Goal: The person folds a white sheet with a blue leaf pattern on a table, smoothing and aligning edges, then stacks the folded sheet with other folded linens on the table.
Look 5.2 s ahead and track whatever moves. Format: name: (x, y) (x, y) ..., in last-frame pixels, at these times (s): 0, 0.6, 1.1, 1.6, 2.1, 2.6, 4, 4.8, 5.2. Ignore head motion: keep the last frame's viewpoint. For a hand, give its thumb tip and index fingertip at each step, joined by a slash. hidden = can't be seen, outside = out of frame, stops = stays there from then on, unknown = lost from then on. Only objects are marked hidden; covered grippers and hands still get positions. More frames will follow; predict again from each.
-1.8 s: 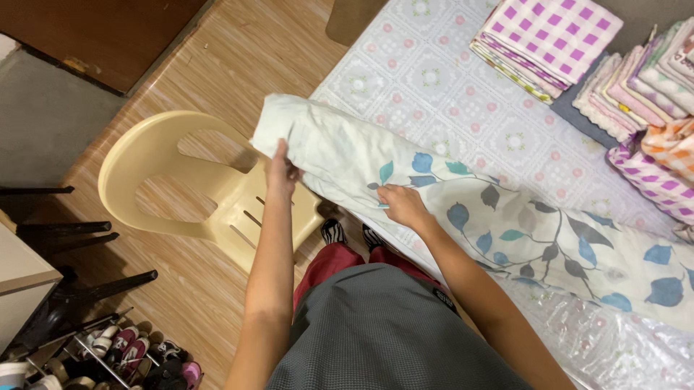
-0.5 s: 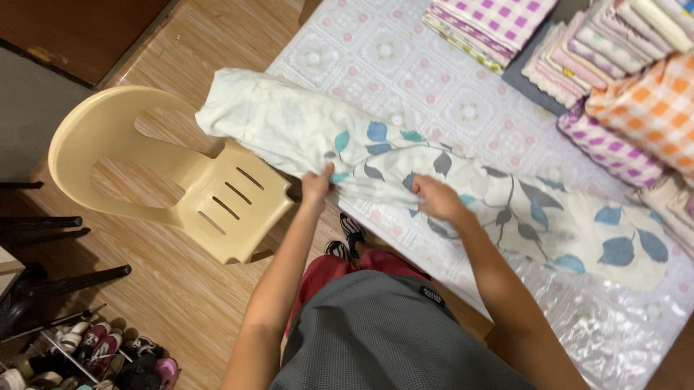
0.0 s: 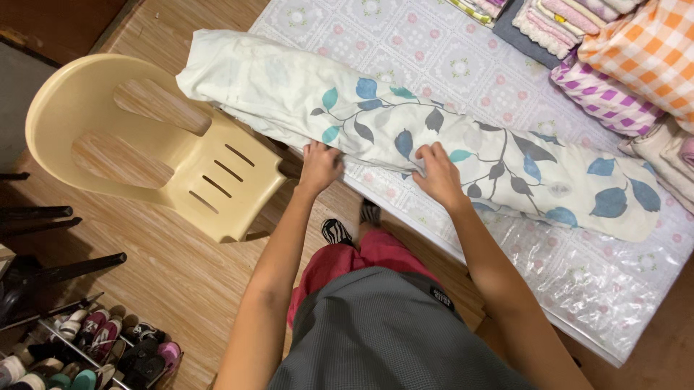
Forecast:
white sheet with blue leaf pattern: (418, 135) (420, 140) (407, 137) (412, 138) (411, 143) (415, 141) (411, 146) (422, 150) (415, 155)
left hand: (338, 162)/(337, 152) (318, 166)/(324, 158) (313, 157)/(310, 155) (276, 158)/(274, 158) (324, 148)/(328, 160) (341, 127)/(336, 134) (380, 105)/(363, 102) (318, 95)/(320, 83) (364, 101)/(367, 100)
right hand: (414, 175)/(418, 161) (425, 199)/(423, 193) (464, 176)/(468, 166) (470, 173)/(476, 167) (454, 202)/(464, 185) (468, 202)/(475, 203) (534, 135)/(540, 136) (380, 119)/(380, 113) (383, 121)/(394, 123)

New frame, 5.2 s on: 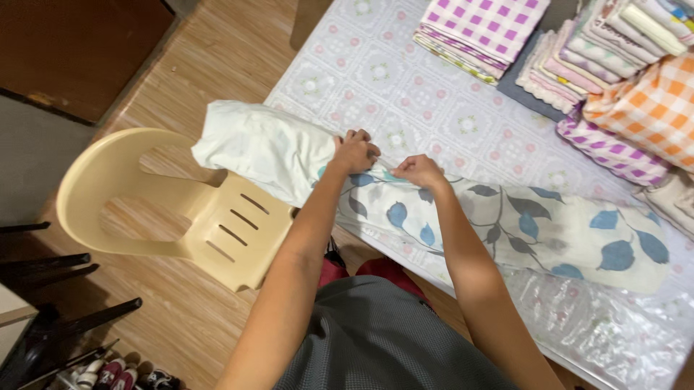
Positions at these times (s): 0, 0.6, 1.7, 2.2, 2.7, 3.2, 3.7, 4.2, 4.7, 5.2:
white sheet with blue leaf pattern: (423, 206) (412, 196) (413, 193) (405, 193) (402, 200) (389, 193) (393, 196) (399, 192) (394, 197) (394, 196)
left hand: (371, 156)/(374, 154) (366, 157)/(360, 150) (291, 191)/(287, 189) (244, 178)/(251, 179) (224, 155)/(232, 155) (241, 145)/(245, 140) (233, 146)/(246, 138) (216, 143)/(238, 136) (229, 148)/(222, 149) (213, 155)/(233, 149)
right hand: (390, 173)/(401, 173) (409, 171)/(417, 161) (359, 205)/(356, 179) (353, 193)/(347, 172) (306, 187)/(305, 167) (250, 162)/(253, 144) (259, 167)/(263, 164) (287, 104)/(294, 108) (264, 177)/(252, 157) (243, 181)/(234, 152)

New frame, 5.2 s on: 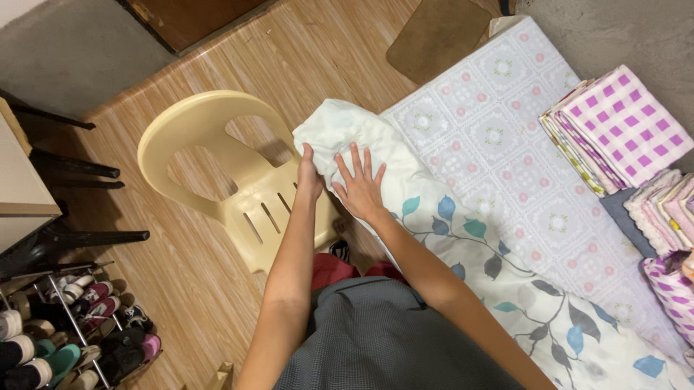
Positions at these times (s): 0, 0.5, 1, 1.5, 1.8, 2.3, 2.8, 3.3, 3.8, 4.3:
white sheet with blue leaf pattern: (472, 260) (473, 256) (475, 256) (488, 264) (513, 291) (548, 329) (557, 324) (546, 316) (497, 292) (513, 298)
left hand: (306, 143)/(322, 143) (315, 140)/(317, 139) (309, 123)/(313, 114) (327, 113)/(345, 99) (424, 199)/(432, 188) (505, 322)/(518, 316) (522, 340)/(533, 330) (420, 256)/(394, 237) (370, 205)/(368, 198) (486, 327)/(492, 309)
right hand: (333, 185)/(337, 154) (359, 195)/(361, 169) (389, 197)/(412, 176) (397, 181)/(411, 163) (482, 196)/(455, 178) (524, 253)/(506, 240) (513, 262)/(496, 259) (545, 271)/(531, 262) (478, 263)/(462, 255) (570, 246)/(542, 232)

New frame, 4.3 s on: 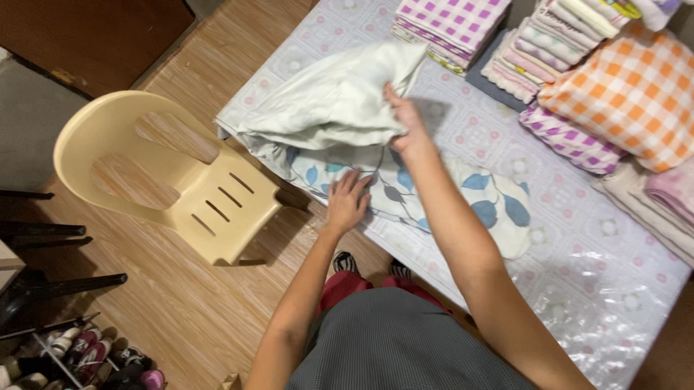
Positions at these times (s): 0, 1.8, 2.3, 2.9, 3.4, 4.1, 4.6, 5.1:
white sheet with blue leaf pattern: (374, 157) (419, 174) (428, 175) (419, 176) (424, 170) (420, 176) (430, 189) (425, 182)
left hand: (368, 196)/(366, 177) (306, 167)/(327, 153) (437, 227)/(429, 199) (460, 232)/(484, 217) (441, 207)/(449, 193) (367, 167)/(366, 155) (344, 133)/(339, 120) (337, 157)/(339, 129)
right hand: (386, 86)/(370, 89) (525, 207)/(525, 214) (498, 218)/(512, 223) (510, 239)/(511, 236) (478, 184)/(490, 165) (466, 171)/(474, 166) (378, 208)/(373, 180) (382, 206)/(377, 181)

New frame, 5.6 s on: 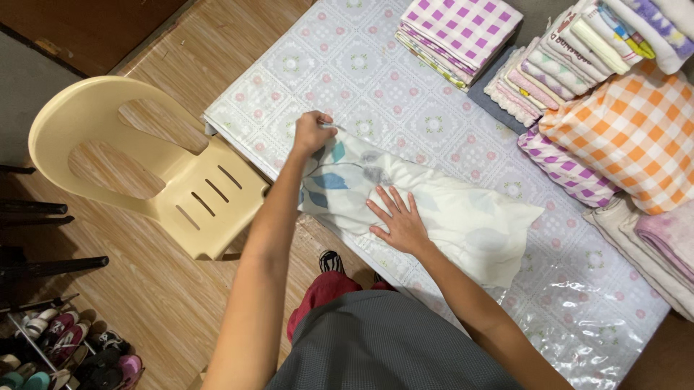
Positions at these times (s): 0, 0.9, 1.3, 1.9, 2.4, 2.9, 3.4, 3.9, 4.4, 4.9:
white sheet with blue leaf pattern: (414, 204) (412, 209) (406, 216) (398, 198) (396, 199) (403, 192) (405, 202) (403, 201) (386, 194) (377, 191)
left hand: (336, 132)/(328, 119) (309, 193)/(302, 187) (298, 203)/(282, 197) (475, 271)/(496, 237) (452, 268)/(479, 228) (453, 265)/(472, 216) (445, 235)/(463, 217) (443, 261)/(473, 210) (434, 219)/(436, 191) (433, 207)/(447, 184)
right hand: (369, 231)/(367, 202) (371, 232)/(369, 203) (400, 224)/(403, 202) (494, 207)/(509, 211) (503, 208)/(505, 214) (475, 221)/(484, 207) (478, 234)/(514, 234) (492, 255)/(489, 237) (441, 234)/(462, 208) (401, 231)/(405, 224)

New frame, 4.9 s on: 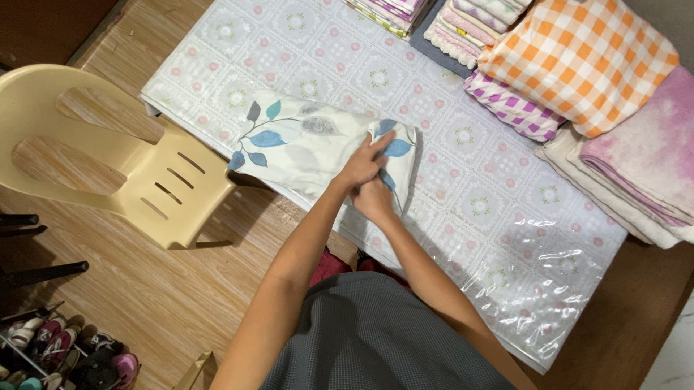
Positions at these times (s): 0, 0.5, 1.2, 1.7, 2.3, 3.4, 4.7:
white sheet with blue leaf pattern: (325, 149) (330, 148) (327, 156) (331, 156) (331, 154) (352, 163) (348, 160)
left hand: (384, 160)/(394, 134) (378, 153)/(380, 124) (366, 212)/(366, 149) (370, 210)/(369, 157) (367, 209)/(369, 153) (303, 150)/(327, 143) (295, 153)/(319, 159)
right hand: (354, 188)/(358, 181) (370, 178)/(382, 147) (365, 170)/(367, 154) (374, 148)/(372, 127) (395, 176)/(406, 163) (373, 174)/(360, 127) (330, 176)/(316, 137)

